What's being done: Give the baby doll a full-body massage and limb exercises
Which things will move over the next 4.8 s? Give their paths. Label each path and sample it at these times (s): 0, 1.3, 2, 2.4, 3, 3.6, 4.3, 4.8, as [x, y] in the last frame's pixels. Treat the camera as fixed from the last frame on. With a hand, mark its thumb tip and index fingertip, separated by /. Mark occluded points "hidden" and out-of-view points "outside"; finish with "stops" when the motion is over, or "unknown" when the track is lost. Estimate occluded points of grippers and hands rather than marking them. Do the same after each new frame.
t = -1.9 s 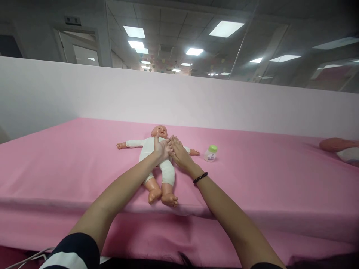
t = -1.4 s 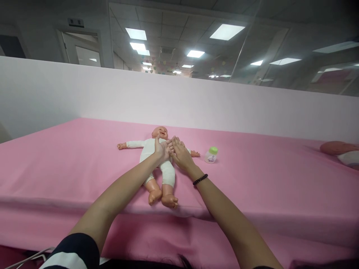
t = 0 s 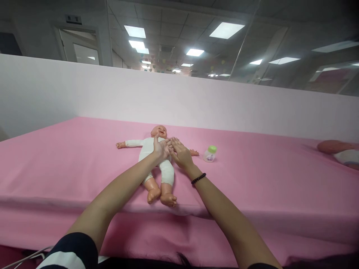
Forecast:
left hand: [160, 133]/[175, 136] [157, 150]/[160, 144] [152, 148]/[152, 150] [154, 150]/[160, 146] [152, 147]/[151, 150] [156, 150]/[160, 143] [154, 148]/[157, 150] [156, 149]/[158, 143]
right hand: [169, 149]/[169, 140] [157, 149]/[153, 143] [162, 147]/[160, 150] [159, 148]/[155, 144] [161, 147]/[162, 151] [156, 148]/[156, 142] [160, 147]/[159, 152] [157, 148]/[156, 142]

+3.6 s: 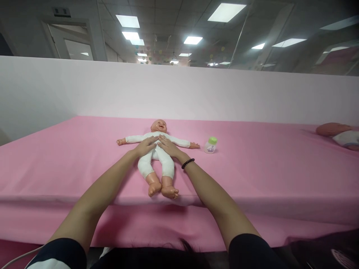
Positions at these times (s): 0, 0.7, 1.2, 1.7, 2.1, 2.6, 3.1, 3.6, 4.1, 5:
left hand: [157, 144]/[160, 137] [155, 142]/[157, 144] [156, 143]/[158, 137] [151, 140]/[151, 144] [155, 143]/[160, 139] [152, 141]/[152, 144] [154, 143]/[159, 141] [155, 142]/[153, 138] [154, 142]/[155, 145] [153, 141]/[149, 146]
right hand: [157, 142]/[156, 136] [160, 141]/[159, 146] [157, 142]/[156, 136] [160, 141]/[161, 147] [157, 143]/[155, 137] [160, 141]/[160, 142] [159, 142]/[155, 140] [158, 143]/[160, 136] [161, 142]/[157, 142] [161, 142]/[162, 144]

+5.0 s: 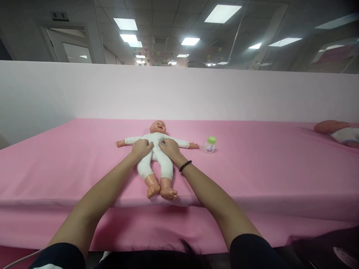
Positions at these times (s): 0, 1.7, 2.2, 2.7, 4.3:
left hand: [152, 142]/[148, 148] [124, 143]/[122, 140] [130, 135]/[125, 135] [132, 135]/[126, 134] [132, 135]/[129, 132]
right hand: [160, 142]/[161, 145] [180, 144]/[186, 143] [188, 139]/[196, 132] [185, 131]/[184, 131] [183, 134]/[188, 132]

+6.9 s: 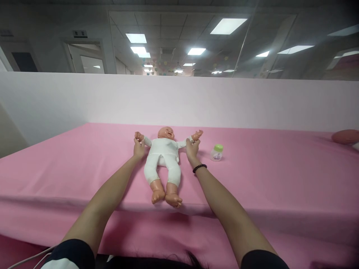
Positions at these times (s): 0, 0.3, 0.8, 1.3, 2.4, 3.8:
left hand: [143, 140]/[140, 137] [153, 146]/[155, 141] [138, 142]/[137, 141] [144, 140]/[141, 136] unknown
right hand: [188, 139]/[193, 138] [175, 149]/[169, 141] [189, 141]/[193, 139] [187, 139]/[191, 136] unknown

